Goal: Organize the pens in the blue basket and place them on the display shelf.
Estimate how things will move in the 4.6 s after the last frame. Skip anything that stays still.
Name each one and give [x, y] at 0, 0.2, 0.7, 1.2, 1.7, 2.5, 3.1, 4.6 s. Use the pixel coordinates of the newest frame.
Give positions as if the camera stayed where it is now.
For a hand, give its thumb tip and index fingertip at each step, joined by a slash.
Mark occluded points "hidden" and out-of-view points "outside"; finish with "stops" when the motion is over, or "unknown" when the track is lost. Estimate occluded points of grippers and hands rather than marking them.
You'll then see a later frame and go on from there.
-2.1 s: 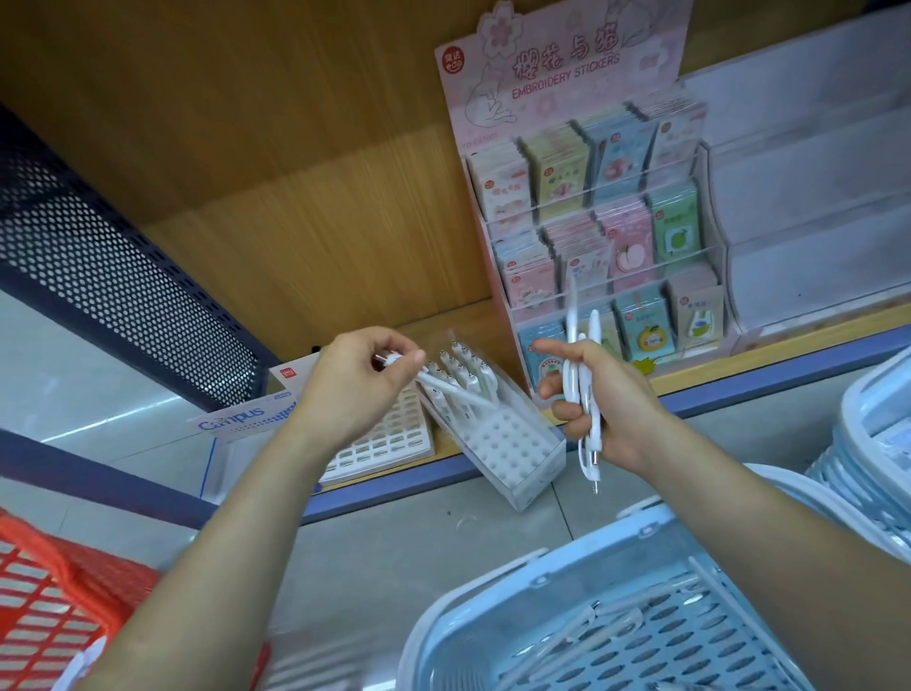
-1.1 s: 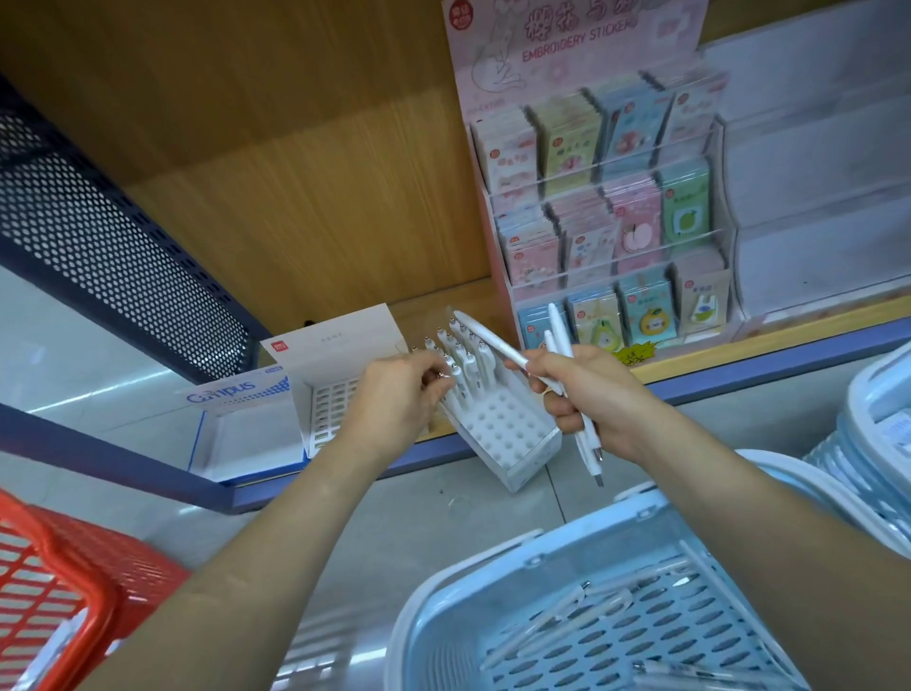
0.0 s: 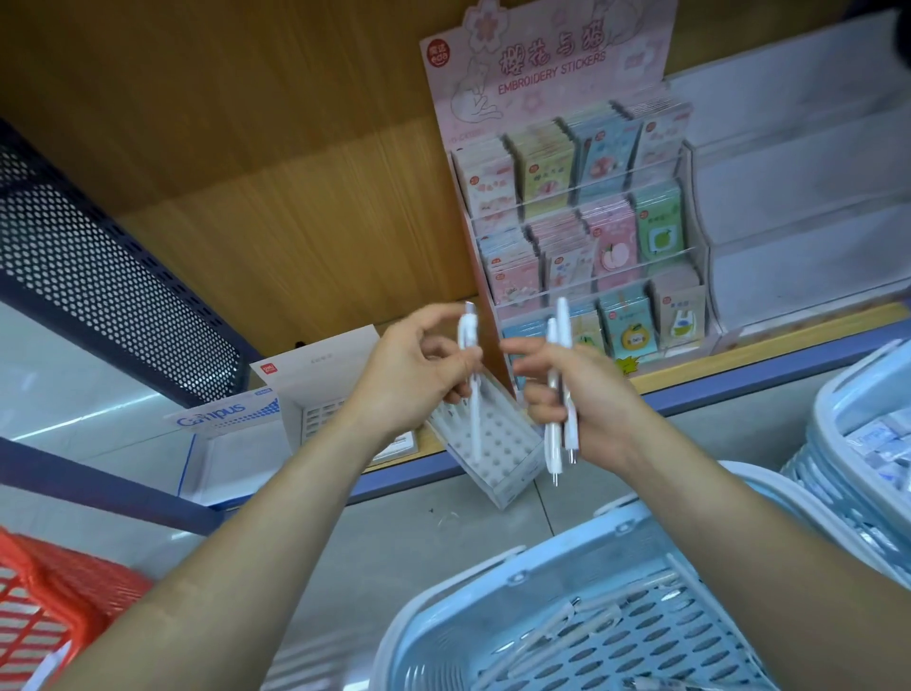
white pen: [473, 375] [449, 369] [472, 387] [477, 384] [478, 395] hidden hidden hidden
white pen: [568, 378] [599, 375] [590, 376] [587, 381] [599, 376] [580, 349] [439, 396] hidden
white pen: [552, 402] [575, 379] [570, 373] [555, 354] [519, 348] [520, 317] [573, 359] [540, 424]
left hand: [473, 349]/[463, 314] [439, 346]/[431, 325] [481, 378]/[478, 371] [483, 372]/[479, 378] [479, 372]/[475, 361] [561, 409]/[529, 390] [423, 377]/[420, 380] [530, 355]/[516, 361]
right hand: [521, 367]/[503, 350] [560, 333]/[556, 331] [556, 351]/[540, 338] [553, 363]/[530, 352] [540, 361]/[540, 357] [537, 324]/[520, 318] [581, 322]/[565, 334] [484, 401]/[519, 373]

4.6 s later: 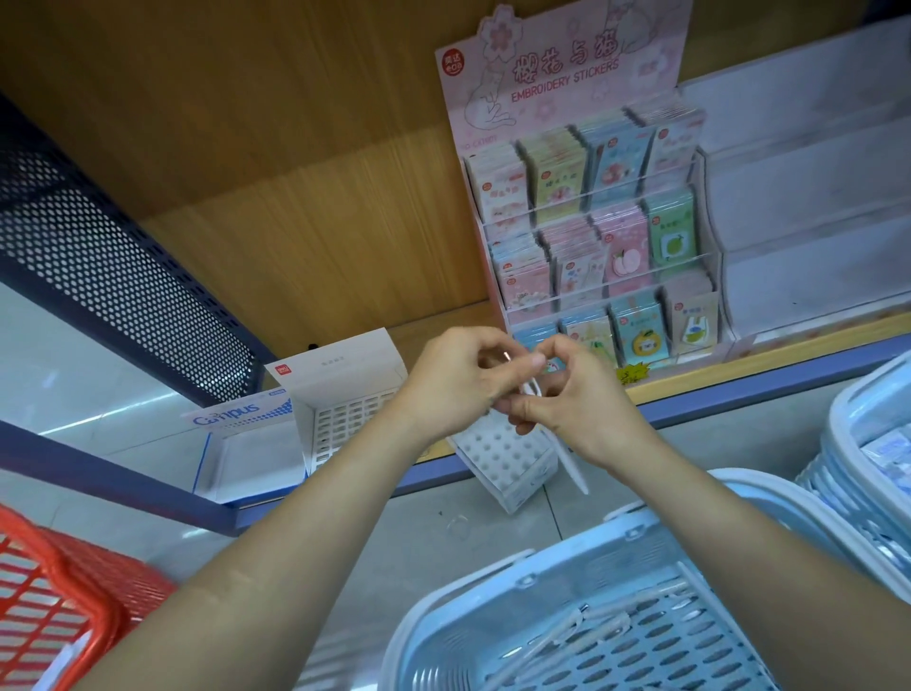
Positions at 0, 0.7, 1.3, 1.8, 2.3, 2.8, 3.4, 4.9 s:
clear plastic pen holder: [501, 450] [495, 434] [493, 425] [491, 415] [491, 419] [483, 417] stops
light blue basket of pens: [626, 630] [626, 630] [626, 630] [626, 630] [626, 630] outside [638, 658] [638, 658]
white pen: [549, 427] [456, 400] hidden hidden hidden hidden hidden hidden
bunch of white pens: hidden hidden hidden hidden outside outside outside [610, 641]
left hand: [540, 359]/[526, 365] [465, 386]/[454, 380] [455, 384]/[453, 368] [460, 394]/[456, 371] [471, 378]/[467, 368] [637, 534]/[625, 497] [595, 663]/[604, 582] [550, 580]/[552, 576]
right hand: [494, 403]/[529, 376] [539, 431]/[532, 405] [537, 424]/[530, 421] [540, 404]/[548, 386] [593, 357]/[584, 348] [742, 464]/[720, 424] [635, 612]/[626, 530] [653, 614]/[643, 599]

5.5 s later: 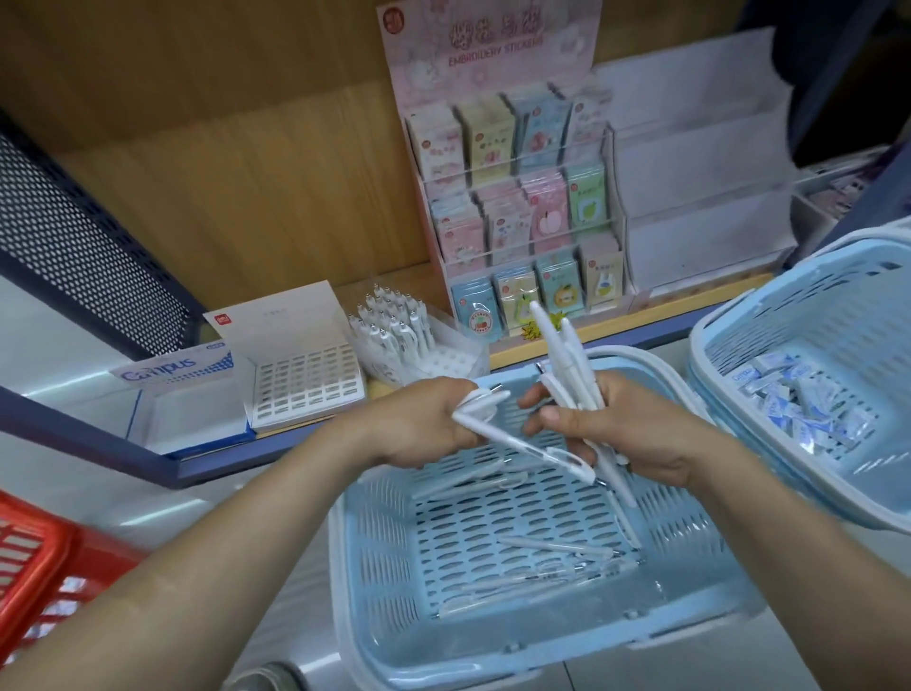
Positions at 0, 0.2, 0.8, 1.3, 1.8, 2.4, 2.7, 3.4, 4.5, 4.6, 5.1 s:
bunch of white pens: [569, 399] [537, 407] [585, 320] [475, 262] [473, 272] [506, 264] [490, 263] [468, 288] [468, 258] [475, 258] [501, 271]
white pen: hidden hidden hidden hidden hidden [443, 282] [392, 314] [400, 338] hidden hidden hidden
white pen: hidden hidden hidden hidden hidden hidden hidden hidden [447, 327] [433, 314] [428, 310]
left hand: [489, 429]/[481, 429] [497, 414]/[491, 415] [483, 403]/[447, 425] [440, 233]/[460, 279] [452, 250]/[455, 274] [387, 278]/[402, 277] [372, 297]/[370, 290] [390, 324]/[392, 319] [441, 299]/[436, 307] [421, 278]/[415, 279] [432, 296]/[423, 275]
right hand: [538, 424]/[522, 415] [513, 462]/[506, 438] [539, 338]/[543, 343] [453, 289]/[433, 293] [451, 310]/[448, 307] [488, 302]/[491, 302] [467, 301]/[475, 301] [442, 347]/[458, 292] [437, 324]/[444, 300] [450, 310]/[458, 299] [481, 315]/[483, 307]

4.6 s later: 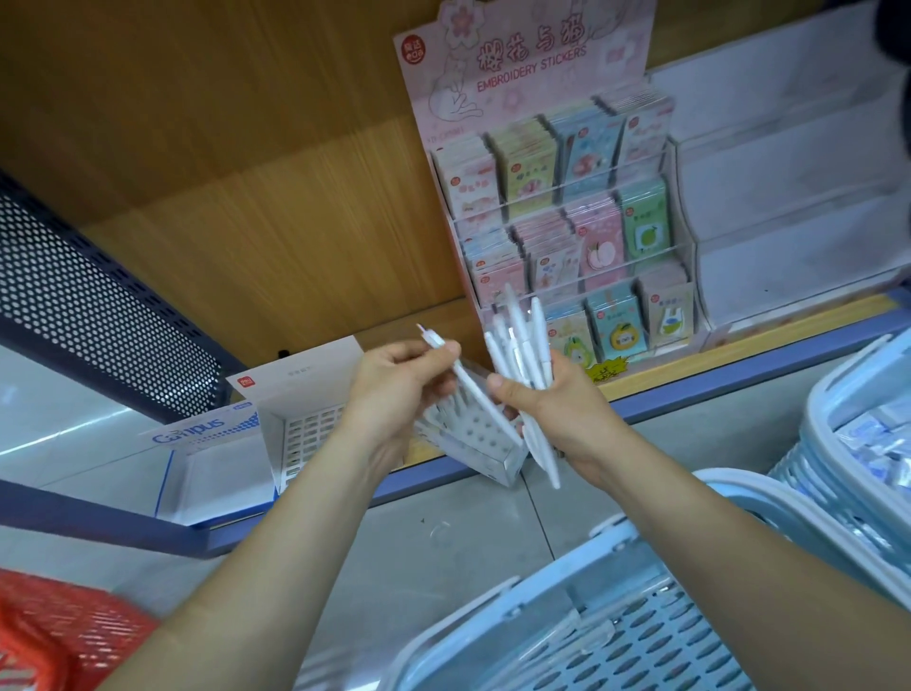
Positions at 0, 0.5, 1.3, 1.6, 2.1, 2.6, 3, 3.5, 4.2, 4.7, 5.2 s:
bunch of white pens: [527, 378] [556, 383] [551, 382] [549, 382] [561, 381] [554, 387] [554, 389] [556, 384] [595, 371] [572, 379] [564, 380]
white pen: hidden hidden hidden hidden [479, 358] [457, 387] [460, 391] [466, 393] hidden hidden hidden
white pen: hidden hidden hidden hidden hidden hidden hidden hidden [515, 349] [448, 404] [455, 395]
left hand: [455, 345]/[449, 347] [470, 359]/[458, 333] [471, 356]/[472, 348] [482, 360]/[479, 361] [444, 309]/[443, 305] [463, 364]/[468, 364] [466, 366]/[470, 362] [470, 364]/[459, 363] [453, 362]/[471, 360] [442, 396]/[435, 396] [451, 391]/[452, 366]
right hand: [491, 378]/[500, 362] [528, 377]/[530, 369] [521, 379]/[525, 367] [512, 380]/[520, 361] [526, 373]/[526, 367] [520, 379]/[522, 374] [522, 380]/[524, 377] [521, 374]/[525, 360] [559, 348]/[561, 355] [535, 369]/[532, 355] [532, 371]/[534, 357]

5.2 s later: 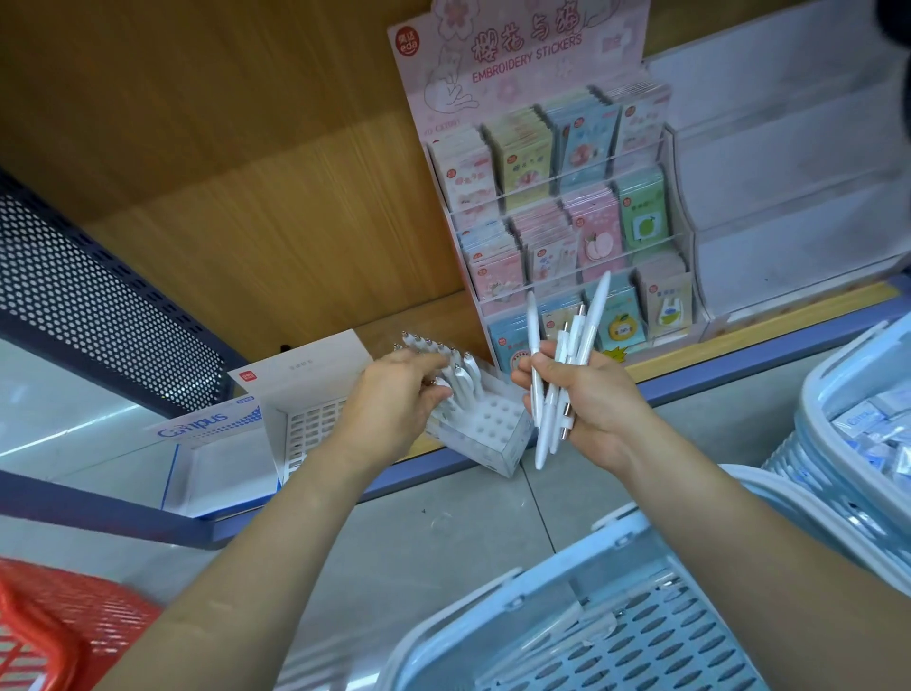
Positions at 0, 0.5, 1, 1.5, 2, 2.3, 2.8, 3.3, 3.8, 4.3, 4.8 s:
bunch of white pens: [561, 370] [553, 371] [547, 374] [568, 366] [558, 370] [552, 372] [553, 371] [550, 375] [545, 374] stops
white pen: hidden [523, 367] [504, 371] [524, 345] [438, 396] [439, 392] [446, 390] [444, 391] [452, 399] stops
left hand: [448, 382]/[450, 358] [466, 374]/[449, 369] [486, 326]/[493, 348] [488, 385]/[495, 370] [411, 374]/[414, 381] [432, 371]/[430, 371] [448, 377]/[427, 382] [447, 373]/[431, 380] [461, 383]/[441, 396] [446, 380]/[443, 380] [450, 387]/[442, 396]
right hand: [528, 361]/[531, 348] [519, 360]/[515, 349] [504, 365]/[491, 356] [525, 351]/[531, 341] [527, 374]/[523, 353] [517, 369]/[516, 361] [516, 364]/[515, 352] [508, 370]/[520, 367] [507, 373]/[518, 366] [506, 377]/[517, 367] [509, 386]/[517, 378]

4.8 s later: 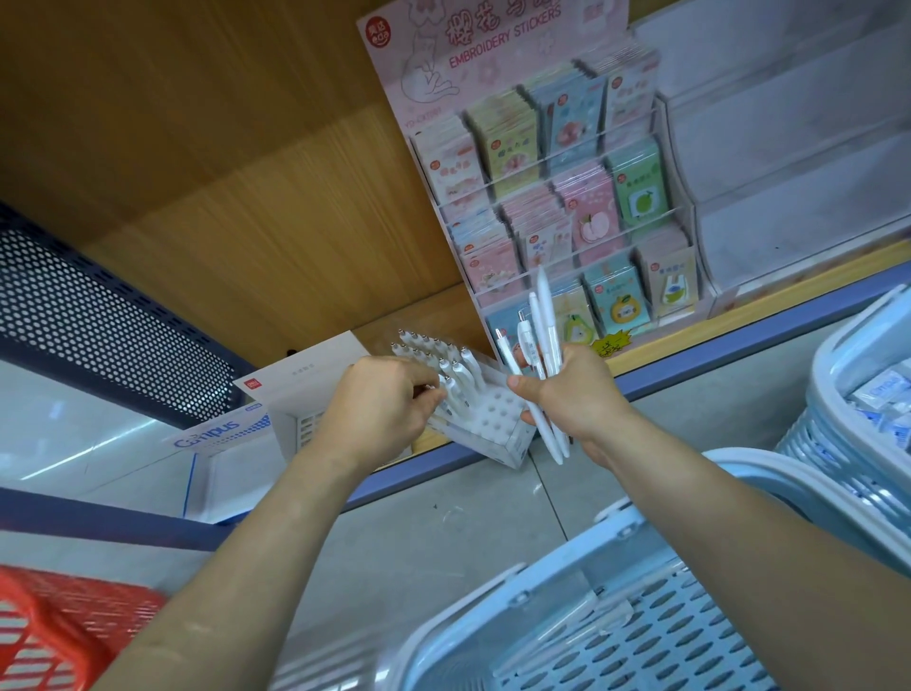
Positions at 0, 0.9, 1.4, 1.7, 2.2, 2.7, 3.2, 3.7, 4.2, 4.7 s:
bunch of white pens: [541, 370] [534, 387] [531, 388] [534, 380] [564, 369] [545, 371] [543, 366] [542, 365] [539, 362] [531, 363]
white pen: hidden hidden hidden [516, 407] [449, 358] [458, 377] [467, 388] [469, 384] [475, 385] hidden
white pen: hidden hidden hidden hidden hidden hidden hidden [524, 363] [520, 363] [502, 366]
left hand: [447, 384]/[439, 393] [452, 393]/[431, 391] [464, 365]/[448, 384] [463, 356]/[459, 352] [420, 332]/[426, 330] [458, 362]/[457, 362] [478, 367]/[475, 356] [468, 375]/[473, 364] [472, 370]/[476, 354] [470, 319]/[471, 302]
right hand: [507, 378]/[514, 369] [504, 394]/[514, 390] [498, 396]/[507, 387] [498, 381]/[498, 378] [537, 346]/[537, 359] [522, 366]/[515, 356] [528, 367]/[515, 358] [520, 365]/[517, 352] [515, 365]/[515, 355] [498, 369]/[494, 359]

